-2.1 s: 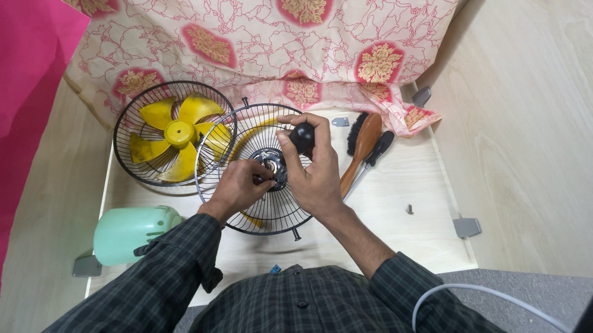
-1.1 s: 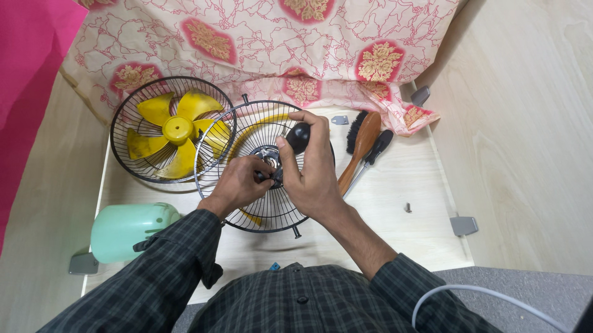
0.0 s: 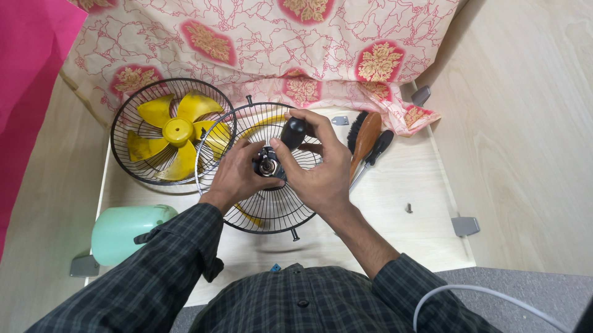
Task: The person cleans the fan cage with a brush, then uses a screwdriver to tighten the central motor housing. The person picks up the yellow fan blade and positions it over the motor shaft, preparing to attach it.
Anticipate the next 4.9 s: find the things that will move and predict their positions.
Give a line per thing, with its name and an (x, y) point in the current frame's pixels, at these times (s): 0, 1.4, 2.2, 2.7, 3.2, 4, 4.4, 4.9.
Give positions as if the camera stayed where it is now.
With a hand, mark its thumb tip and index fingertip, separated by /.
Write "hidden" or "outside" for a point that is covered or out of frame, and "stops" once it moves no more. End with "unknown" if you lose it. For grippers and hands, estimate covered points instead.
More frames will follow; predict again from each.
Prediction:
left hand: (282, 186)/(264, 148) (279, 184)/(256, 167) (279, 188)/(261, 167) (277, 191)/(261, 169) (276, 191)/(260, 168) (277, 190)/(259, 164) stops
right hand: (277, 142)/(291, 111) (286, 135)/(298, 111) (273, 147)/(284, 114) (272, 145)/(278, 109) (274, 141)/(276, 105) (274, 136)/(287, 137) (273, 139)/(292, 143) (264, 150)/(289, 155)

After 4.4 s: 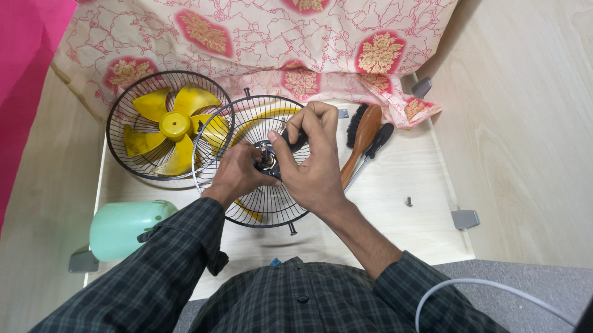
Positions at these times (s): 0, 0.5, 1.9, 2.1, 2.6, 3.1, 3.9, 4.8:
large black-handled screwdriver: (291, 141) (288, 144) (290, 143) (310, 136) (313, 164) (278, 170) (276, 169) (323, 167)
left hand: (277, 188)/(260, 162) (278, 187)/(260, 160) (277, 186)/(257, 160) (278, 185)/(259, 160) (272, 181)/(259, 162) (268, 174)/(266, 171) (267, 170)/(258, 170) (272, 178)/(271, 162)
right hand: (273, 137)/(293, 141) (264, 148)/(290, 153) (273, 140)/(286, 133) (302, 125)/(314, 110) (294, 169)/(296, 157) (274, 180)/(272, 159) (272, 179)/(271, 163) (286, 135)/(289, 123)

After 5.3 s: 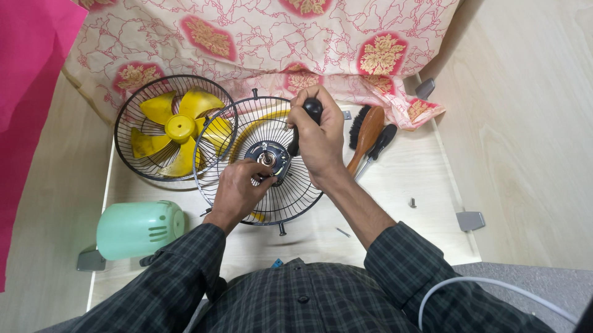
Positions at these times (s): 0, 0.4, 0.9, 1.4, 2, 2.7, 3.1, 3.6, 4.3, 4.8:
large black-handled screwdriver: (300, 132) (302, 132) (288, 130) (278, 135) (259, 135) (263, 130) (264, 132) (271, 132) (272, 138) (266, 140)
left hand: (271, 181)/(269, 174) (264, 177)/(263, 168) (267, 180)/(265, 173) (268, 180)/(266, 173) (267, 179)/(263, 173) (273, 184)/(267, 171) (275, 187)/(258, 168) (283, 196)/(261, 149) (283, 197)/(266, 156) (283, 195)/(268, 160)
right hand: (292, 112)/(295, 108) (295, 114)/(300, 111) (273, 121)/(279, 120) (259, 134)/(264, 130) (240, 138)/(238, 102) (258, 133)/(250, 99) (260, 132)/(254, 103) (264, 134)/(265, 104) (265, 137)/(260, 106) (254, 146)/(255, 108)

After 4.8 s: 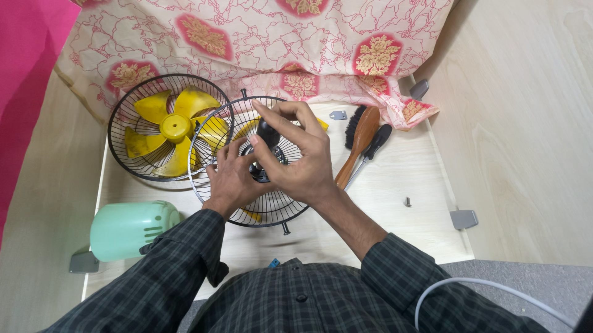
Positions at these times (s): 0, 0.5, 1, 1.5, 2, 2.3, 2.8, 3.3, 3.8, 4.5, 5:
large black-handled screwdriver: (267, 137) (274, 137) (285, 136) (286, 137) (288, 137) (289, 136) (295, 134) (284, 133) (269, 136) stops
left hand: (282, 194)/(267, 159) (278, 195)/(261, 153) (270, 197)/(265, 156) (271, 172)/(259, 153) (261, 177)/(261, 159) (266, 161)/(260, 154) (262, 166)/(250, 148) (267, 160)/(261, 155) (265, 162)/(260, 160) stops
right hand: (254, 143)/(255, 105) (264, 140)/(266, 104) (280, 142)/(287, 100) (285, 138)/(288, 105) (285, 139)/(289, 107) (288, 139)/(288, 110) (293, 138)/(289, 113) (277, 140)/(281, 108) (265, 146)/(259, 96) (253, 146)/(253, 102) (257, 147)/(256, 103)

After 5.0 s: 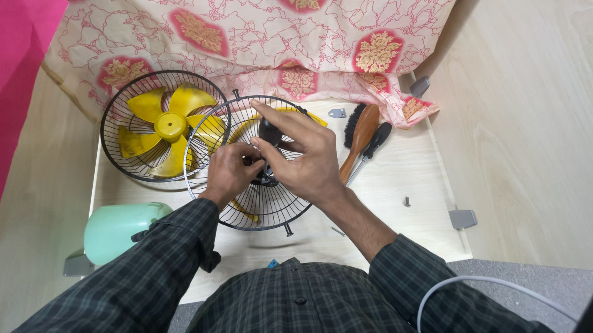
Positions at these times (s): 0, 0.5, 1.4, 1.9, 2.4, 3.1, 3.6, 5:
large black-handled screwdriver: (269, 135) (276, 128) (306, 121) (337, 128) (352, 167) (351, 167) (353, 167) (352, 163)
left hand: (262, 163)/(258, 156) (267, 164)/(255, 156) (250, 161)/(235, 145) (265, 160)/(263, 156) (264, 158)/(260, 158) (265, 159)/(261, 156) (266, 159)/(261, 156) (267, 160)/(263, 151)
right hand: (257, 144)/(256, 100) (271, 135)/(265, 88) (304, 113)/(313, 80) (314, 135)/(331, 124) (327, 156)/(329, 140) (331, 156)/(325, 139) (334, 156)/(326, 139) (332, 152)/(322, 136)

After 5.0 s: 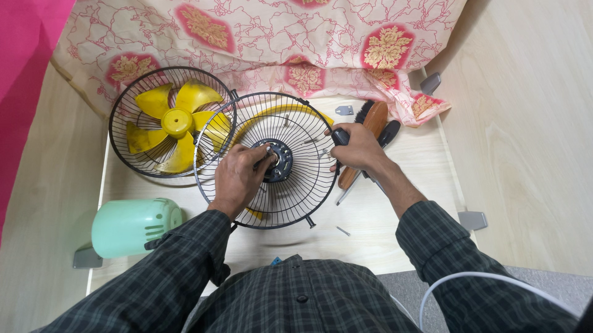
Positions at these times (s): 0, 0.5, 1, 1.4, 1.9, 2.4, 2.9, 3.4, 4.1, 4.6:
large black-handled screwdriver: (358, 164) (362, 167) (364, 163) (364, 163) (364, 125) (302, 126) (296, 128) (291, 129) (275, 127) (268, 129)
right hand: (338, 153)/(328, 136) (339, 155)/(329, 138) (336, 152)/(329, 136) (335, 151)/(329, 136) (338, 109)/(341, 103) (293, 122)/(296, 104) (289, 123)/(293, 106) (284, 123)/(286, 109) (267, 128)/(257, 99) (261, 138)/(247, 99)

